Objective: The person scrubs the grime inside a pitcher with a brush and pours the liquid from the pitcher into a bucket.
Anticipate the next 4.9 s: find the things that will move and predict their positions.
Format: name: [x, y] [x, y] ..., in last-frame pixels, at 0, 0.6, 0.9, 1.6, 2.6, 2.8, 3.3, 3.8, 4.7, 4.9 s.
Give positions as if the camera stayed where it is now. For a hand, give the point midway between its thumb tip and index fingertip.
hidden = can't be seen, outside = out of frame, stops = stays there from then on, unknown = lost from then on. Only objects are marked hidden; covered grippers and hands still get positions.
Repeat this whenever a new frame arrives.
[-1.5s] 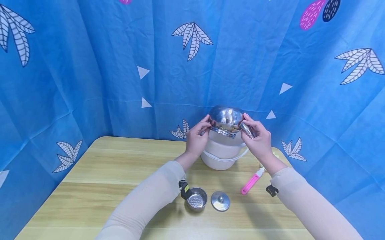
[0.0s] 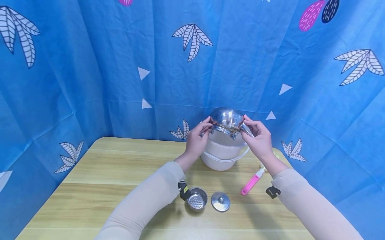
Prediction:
stainless steel teapot: [227, 122] [227, 123] [227, 123] [226, 124] [225, 125] [225, 126] [223, 125] [222, 125] [214, 128] [209, 130]
left hand: [209, 128] [209, 127] [210, 126] [210, 123] [211, 121] [211, 120] [209, 117] [207, 116] [200, 116] [196, 117]
right hand: [241, 127] [241, 127] [242, 127] [240, 127] [240, 127] [240, 126] [238, 126] [236, 125] [229, 129] [225, 130]

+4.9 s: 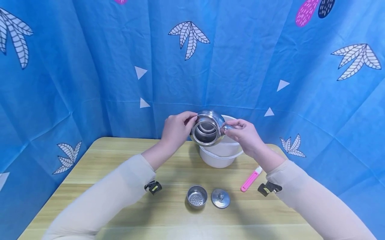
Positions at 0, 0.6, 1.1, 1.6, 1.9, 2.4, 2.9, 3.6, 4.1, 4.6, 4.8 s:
stainless steel teapot: [208, 128] [202, 133] [195, 140] [188, 147] [184, 150] [179, 156] [175, 160] [170, 165] [166, 169] [161, 174] [159, 176]
left hand: [194, 116] [188, 122] [181, 129] [175, 135] [171, 139] [166, 143] [162, 147] [157, 152] [154, 155] [149, 158] [148, 159]
right hand: [224, 128] [218, 133] [211, 140] [205, 146] [201, 149] [196, 153] [191, 158] [186, 163] [182, 166] [177, 171] [175, 173]

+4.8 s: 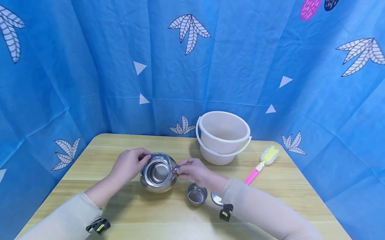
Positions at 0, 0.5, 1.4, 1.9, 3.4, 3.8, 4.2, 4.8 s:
stainless steel teapot: [159, 173] [156, 175] [150, 177] stops
left hand: [147, 156] [145, 157] [141, 158] [141, 158] [139, 158] [139, 158] [138, 156] [136, 154]
right hand: [175, 170] [172, 172] [166, 175] [165, 175] [165, 172] [165, 173] [169, 172] [178, 168]

